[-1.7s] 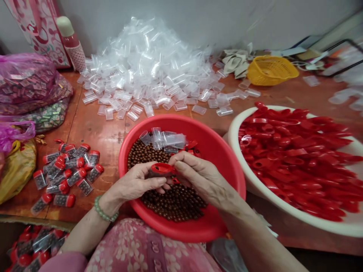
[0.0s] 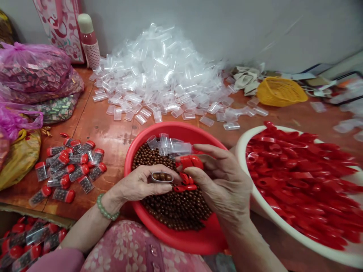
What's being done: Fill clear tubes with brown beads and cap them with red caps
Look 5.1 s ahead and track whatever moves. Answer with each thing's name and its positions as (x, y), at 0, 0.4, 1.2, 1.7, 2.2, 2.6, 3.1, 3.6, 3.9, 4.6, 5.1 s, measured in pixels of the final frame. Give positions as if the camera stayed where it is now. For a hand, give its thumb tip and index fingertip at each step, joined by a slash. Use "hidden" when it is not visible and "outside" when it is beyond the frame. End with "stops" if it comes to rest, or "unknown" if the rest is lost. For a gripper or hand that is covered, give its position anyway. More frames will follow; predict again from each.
clear tube of brown beads: (162, 178) (166, 173) (164, 174) (163, 172) (161, 171) (157, 168) (157, 169) (159, 170) (160, 172) (156, 171) (156, 172)
red cap: (190, 162) (198, 157) (172, 168) (174, 167) (165, 164) (161, 160) (161, 163) (164, 165) (164, 168) (161, 164) (158, 165)
left hand: (180, 190)/(182, 184) (178, 184)/(183, 178) (178, 186)/(183, 182) (179, 183)/(178, 181) (178, 181)/(177, 184) (175, 175)/(168, 184) (177, 175)/(167, 187) (181, 182)/(167, 183) (175, 184)/(163, 186) (181, 176)/(167, 181) (179, 174)/(169, 180)
right hand: (185, 167)/(191, 149) (194, 161)/(195, 148) (175, 175)/(172, 165) (179, 175)/(180, 163) (163, 184)/(168, 159) (157, 176)/(161, 154) (153, 184)/(158, 156) (169, 168)/(162, 160) (168, 172)/(162, 164) (148, 187)/(160, 154) (152, 179)/(155, 157)

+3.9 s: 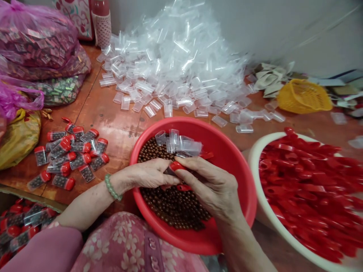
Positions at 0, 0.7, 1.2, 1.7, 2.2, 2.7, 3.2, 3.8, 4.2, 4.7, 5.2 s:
clear tube of brown beads: (171, 171) (169, 168) (168, 170) (66, 178) (40, 180) stops
red cap: (176, 166) (174, 162) (171, 163) (73, 169) (50, 176) stops
clear tube of brown beads: hidden hidden hidden hidden hidden (176, 140) (184, 144) (173, 155) (165, 163) (178, 166) (180, 169)
left hand: (183, 184)/(170, 185) (197, 178)/(176, 180) (195, 176)/(178, 179) (83, 174)/(82, 161) (118, 159)/(121, 150) (169, 147)/(170, 143) (172, 146)/(169, 147) (148, 166)/(155, 162) (157, 169)/(165, 158) (177, 176)/(190, 162) (189, 185)/(191, 177)
right hand: (178, 171)/(173, 162) (153, 184)/(171, 151) (159, 176)/(167, 154) (177, 188)/(175, 168) (183, 176)/(185, 179) (176, 145)/(175, 141) (182, 153)/(179, 142) (173, 167)/(164, 165) (157, 176)/(156, 161) (180, 179)/(170, 162) (180, 176)/(184, 169)

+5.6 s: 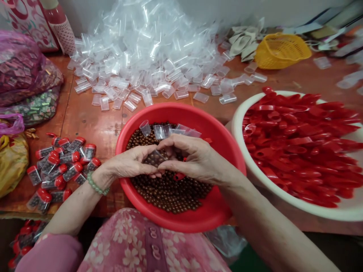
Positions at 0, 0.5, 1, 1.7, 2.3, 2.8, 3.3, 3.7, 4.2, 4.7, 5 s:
clear tube of brown beads: (157, 158) (155, 163) (155, 161) (159, 156) (153, 155) (148, 154) (142, 150) (144, 150) (154, 161) (151, 156) (151, 157)
red cap: hidden hidden hidden (181, 163) (181, 157) (175, 164) (160, 151) (164, 151) (165, 151) (152, 148) (145, 149)
left hand: (165, 178)/(170, 163) (158, 183)/(162, 169) (160, 181)/(161, 166) (167, 167)/(165, 158) (169, 165)/(164, 157) (166, 160)/(160, 156) (163, 154)/(152, 149) (164, 154)/(155, 151) (167, 170)/(161, 166) stops
right hand: (158, 163)/(159, 154) (157, 173)/(171, 166) (160, 168)/(166, 162) (182, 167)/(180, 164) (179, 161)/(177, 156) (179, 167)/(170, 160) (161, 158)/(154, 148) (164, 156)/(156, 146) (164, 156)/(161, 147) (159, 153)/(157, 144) (158, 152)/(147, 142)

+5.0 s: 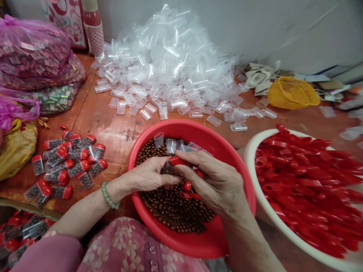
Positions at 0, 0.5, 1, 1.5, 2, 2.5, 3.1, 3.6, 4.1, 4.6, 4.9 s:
clear tube of brown beads: (170, 168) (168, 167) (170, 168) (169, 171) (166, 166) (167, 171) hidden hidden (72, 183) stops
red cap: (177, 161) (174, 160) (174, 161) (173, 164) (169, 159) (170, 159) (122, 179) (79, 176) stops
clear tube of brown beads: hidden hidden hidden hidden hidden hidden hidden (171, 141) (162, 144) (164, 150) (166, 156)
left hand: (188, 183)/(178, 178) (188, 179)/(175, 178) (183, 183)/(175, 179) (180, 185)/(176, 182) (191, 183)/(178, 179) (165, 146)/(182, 167) (118, 175)/(121, 184) (127, 160)/(127, 152) (155, 166)/(156, 167) (153, 165)/(155, 168) (149, 165)/(156, 159)
right hand: (179, 165)/(172, 154) (160, 184)/(167, 148) (174, 166)/(168, 153) (174, 168)/(167, 156) (157, 175)/(164, 147) (158, 178)/(166, 150) (150, 195)/(143, 177) (167, 146)/(174, 143) (162, 145)/(160, 140) (170, 173)/(162, 172) (155, 177)/(148, 168)

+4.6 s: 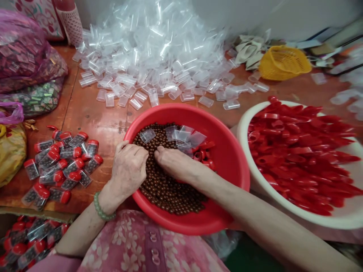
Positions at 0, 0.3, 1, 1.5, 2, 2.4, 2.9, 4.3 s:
clear tube of brown beads: (157, 139) (159, 144) (165, 162) (162, 164) (163, 165) (165, 164) (159, 163) (155, 152)
left hand: (146, 155)/(148, 158) (142, 155)/(149, 149) (170, 174)/(177, 163) (169, 173)/(174, 168) (169, 175)/(176, 165) (171, 175)/(177, 167) (170, 174)/(167, 163) (164, 170)/(167, 150)
right hand: (165, 161)/(158, 161) (150, 166)/(143, 158) (171, 171)/(160, 154) (170, 174)/(177, 166) (167, 174)/(178, 170) (169, 173)/(175, 170) (165, 175)/(171, 171) (168, 155)/(170, 155)

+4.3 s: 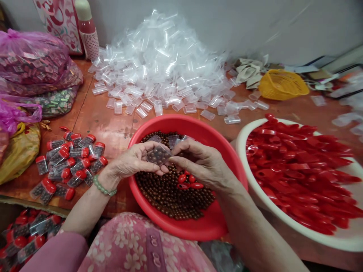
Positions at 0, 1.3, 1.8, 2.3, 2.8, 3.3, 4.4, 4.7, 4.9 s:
clear tube of brown beads: (158, 154) (174, 163) (163, 157) (161, 158) (158, 152) (157, 153) (156, 154) (162, 158) (162, 159)
red cap: hidden (202, 163) (197, 164) hidden hidden hidden (170, 153) (181, 143) (165, 151)
left hand: (165, 170)/(169, 153) (190, 170)/(182, 162) (183, 170)/(174, 162) (183, 168)/(172, 164) (173, 157)/(169, 154) (173, 158)/(168, 155) (177, 160)/(170, 157) (181, 165)/(174, 161) (186, 168)/(178, 166)
right hand: (170, 158)/(171, 158) (208, 160)/(199, 153) (201, 162)/(204, 158) (176, 176)/(166, 173) (162, 185)/(166, 166) (165, 162)/(163, 165) (172, 156)/(171, 149) (182, 146)/(179, 139) (171, 152)/(165, 148)

